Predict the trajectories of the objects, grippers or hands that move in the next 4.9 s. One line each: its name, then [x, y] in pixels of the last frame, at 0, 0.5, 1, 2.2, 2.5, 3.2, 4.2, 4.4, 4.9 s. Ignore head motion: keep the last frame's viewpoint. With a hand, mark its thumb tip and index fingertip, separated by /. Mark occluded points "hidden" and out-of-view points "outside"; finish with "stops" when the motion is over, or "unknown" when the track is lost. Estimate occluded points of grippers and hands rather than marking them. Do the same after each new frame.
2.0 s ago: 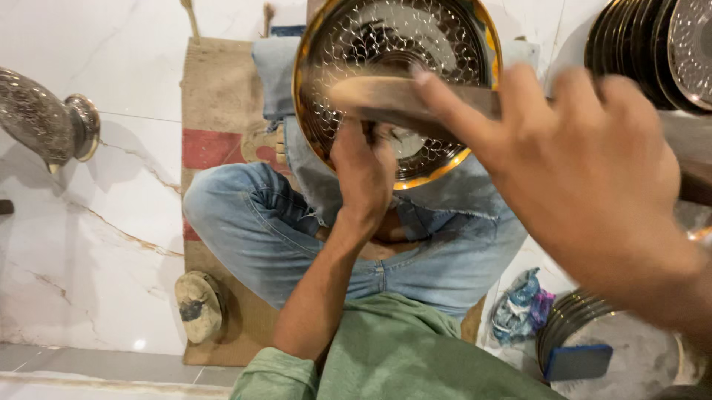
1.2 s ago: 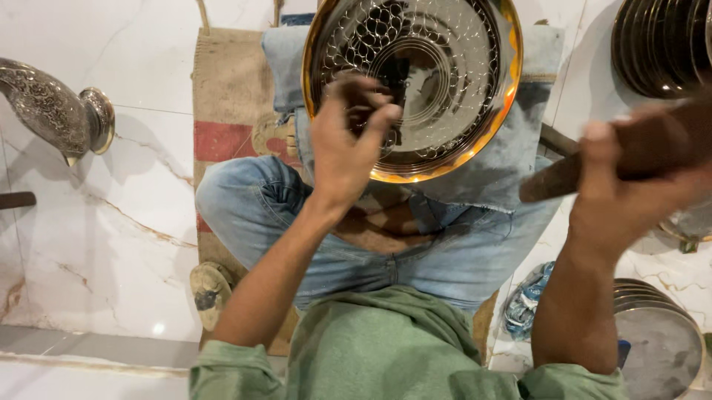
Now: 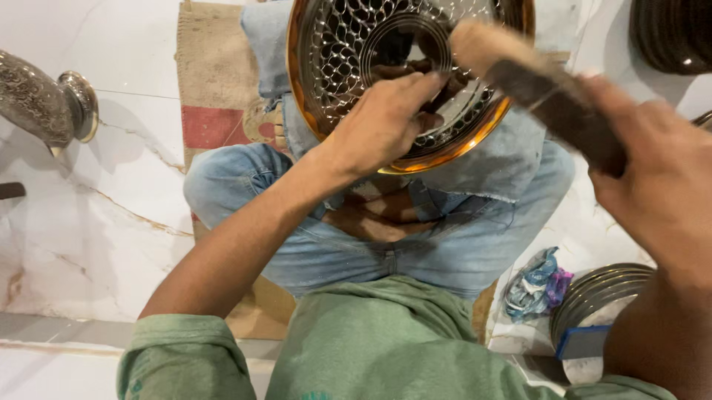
wooden mallet stick: [562, 106] [592, 117] [523, 176] [639, 127] [568, 167] [504, 70] [613, 145] [592, 177] [542, 60]
small metal chisel: [432, 93] [446, 109] [448, 100] [483, 82] [476, 101] [381, 97] [482, 99] [480, 108] [414, 79]
left hand: [428, 115]/[452, 75] [431, 133]/[456, 94] [437, 128]/[465, 96] [465, 98]/[510, 61] [459, 120]/[501, 90] [409, 89]/[386, 79] [459, 107]/[503, 80] [457, 123]/[500, 101] [425, 92]/[423, 57]
right hand: [571, 146]/[608, 73] [545, 178]/[583, 109] [512, 217]/[558, 167] [547, 179]/[596, 148] [515, 201]/[580, 167] [562, 117]/[509, 17] [550, 177]/[652, 131] [529, 195]/[613, 166] [585, 112]/[565, 27]

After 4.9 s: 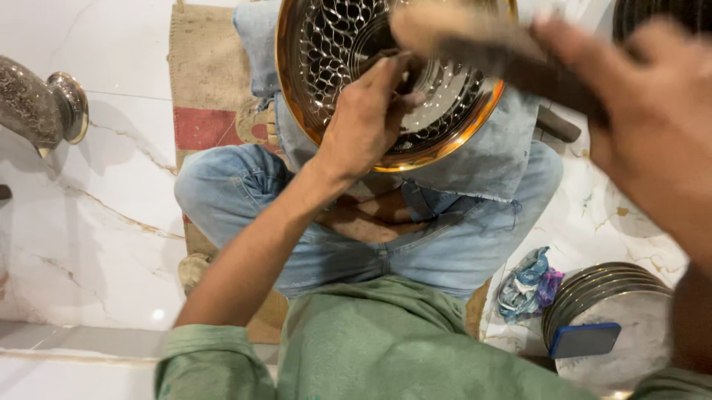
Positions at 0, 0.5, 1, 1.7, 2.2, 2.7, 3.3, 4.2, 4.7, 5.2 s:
wooden mallet stick: [528, 61] [540, 54] [588, 68] [552, 118] [508, 45] [653, 97] [591, 201] [550, 70] [564, 119] [560, 212]
small metal chisel: [405, 80] [389, 79] [434, 80] [445, 97] [385, 96] [428, 76] [474, 139] [402, 84] [444, 101] [472, 151]
left hand: [417, 93]/[414, 58] [414, 88]/[402, 57] [435, 102]/[447, 61] [430, 117]/[461, 82] [405, 104]/[389, 76] [431, 103]/[432, 48] [447, 149]/[490, 127] [424, 106]/[416, 64] [434, 126]/[462, 81] [448, 163]/[491, 141]
right hand: [571, 112]/[550, 29] [515, 97]/outside [594, 112]/[631, 50] [563, 169]/[592, 105] [564, 107]/[512, 45] [595, 90]/[625, 70] [502, 223]/[560, 197] [552, 125]/[595, 54] [581, 151]/[621, 128] [507, 228]/[581, 203]

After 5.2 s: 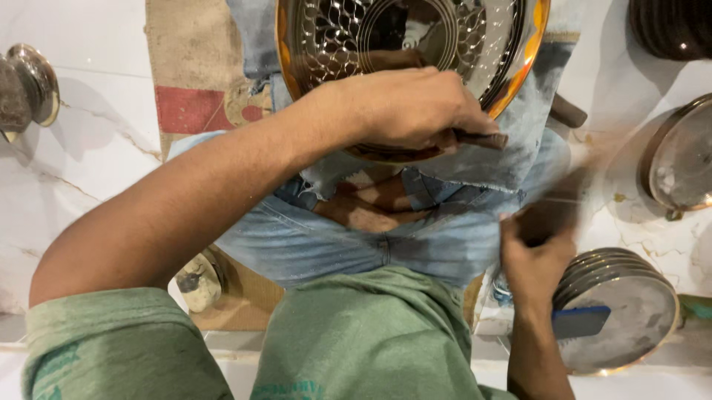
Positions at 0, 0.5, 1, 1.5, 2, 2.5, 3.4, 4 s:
wooden mallet stick: [562, 200] [637, 95] [478, 67] [527, 64] [650, 88] [523, 77] [642, 131] [478, 10]
small metal chisel: [478, 139] [450, 90] [363, 106] [340, 68] [389, 77] [406, 82] [425, 73] [362, 99]
left hand: [453, 151]/[499, 129] [438, 114]/[462, 73] [389, 107]/[367, 94] [378, 52]/[353, 37] [406, 98]/[389, 47] [393, 109]/[426, 66] [422, 103]/[431, 45] [388, 100]/[364, 76]
right hand: [507, 216]/[583, 191] [568, 167]/[608, 99] [559, 84]/[478, 8] [466, 123]/[523, 60] [555, 104]/[615, 60] [551, 112]/[582, 23] [569, 131]/[620, 108] [517, 73]/outside

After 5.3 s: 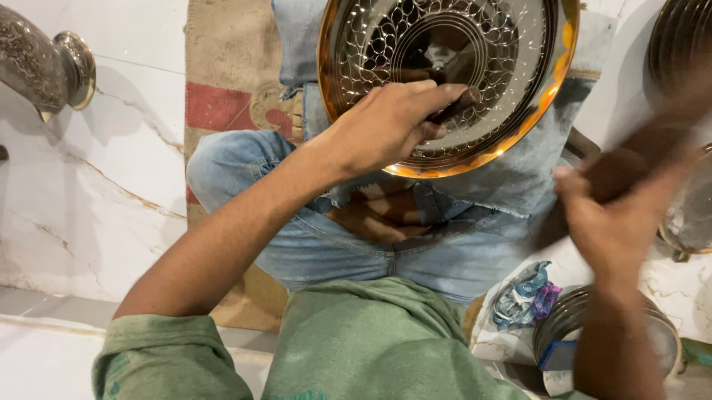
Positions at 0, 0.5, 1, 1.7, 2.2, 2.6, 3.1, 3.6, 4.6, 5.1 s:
wooden mallet stick: [634, 161] [509, 51] [539, 113] [654, 97] [474, 80] [508, 84] [559, 174] [556, 96] [622, 99] [628, 89]
small metal chisel: [454, 108] [383, 110] [431, 104] [445, 108] [384, 116] [397, 118] [467, 124] [421, 109] [319, 99] [343, 122]
left hand: [437, 132]/[465, 90] [403, 120]/[387, 94] [415, 127]/[441, 84] [415, 132]/[454, 89] [411, 123]/[389, 100] [413, 123]/[403, 101] [457, 151]/[484, 116] [430, 127]/[428, 85] [356, 91]/[332, 74] [370, 121]/[343, 101]
right hand: [556, 169]/[658, 120] [572, 128]/[521, 40] [563, 172]/[578, 81] [570, 150]/[616, 117] [558, 115]/[502, 35] [572, 121]/[533, 45] [560, 204]/[612, 162] [577, 141]/[621, 79] [518, 154]/[616, 106] [517, 136]/[629, 53]

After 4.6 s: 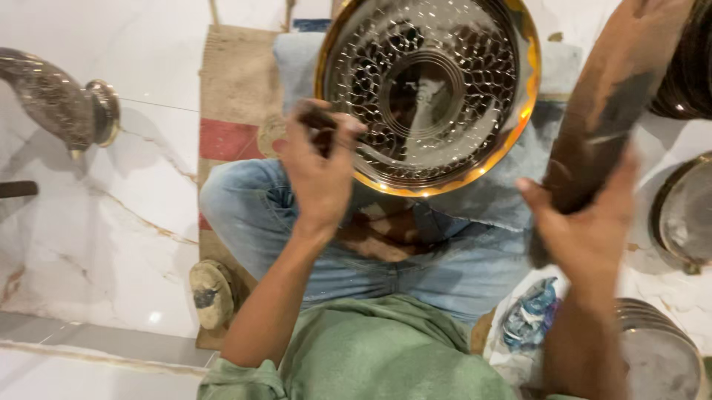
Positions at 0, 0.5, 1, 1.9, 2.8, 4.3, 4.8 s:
wooden mallet stick: [601, 117] [602, 107] [449, 114] [494, 126] [555, 85] [552, 257] [526, 264]
small metal chisel: [319, 128] [343, 148] [342, 150] [393, 132] [368, 135] [474, 192] [479, 179]
left hand: [353, 120]/[331, 106] [368, 146]/[342, 129] [364, 150]/[349, 139] [401, 147]/[401, 117] [403, 144]/[380, 119] [454, 204]/[493, 191] [453, 195]/[500, 175]
right hand: [509, 171]/[596, 123] [506, 154]/[597, 75] [516, 141]/[448, 50] [543, 163]/[532, 78] [511, 141]/[592, 88] [507, 252]/[533, 250] [471, 282]/[550, 257]

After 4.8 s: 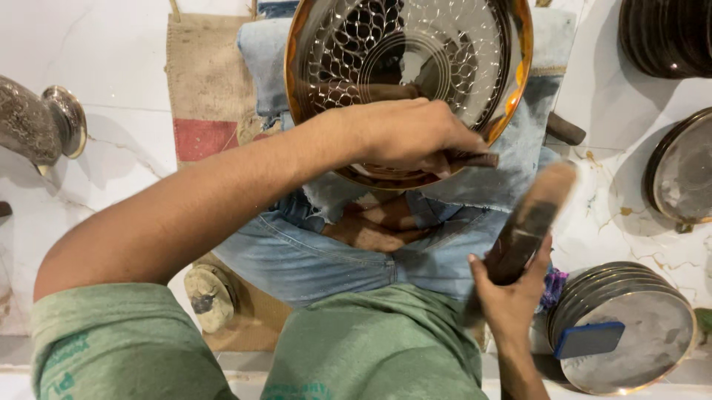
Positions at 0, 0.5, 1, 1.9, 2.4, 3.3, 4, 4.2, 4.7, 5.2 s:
wooden mallet stick: [523, 239] [532, 221] [527, 134] [585, 105] [534, 223] [560, 133] [463, 57] [521, 65] [604, 181] [614, 213]
small metal chisel: [472, 160] [462, 155] [382, 119] [423, 112] [464, 127] [376, 82] [372, 105] [395, 96] [460, 129] [464, 121]
left hand: [446, 178]/[492, 154] [447, 173]/[488, 148] [407, 130]/[380, 98] [425, 131]/[434, 91] [441, 150]/[486, 116] [401, 91]/[387, 54] [394, 112]/[377, 88] [408, 108]/[404, 73] [433, 132]/[482, 115] [429, 137]/[480, 107]
right hand: [469, 261]/[546, 230] [500, 247]/[557, 207] [526, 189]/[553, 112] [571, 168]/[567, 88] [491, 248]/[559, 214] [538, 189]/[598, 110] [553, 132]/[475, 44] [570, 131]/[518, 51] [517, 209]/[593, 166] [549, 212]/[653, 203]

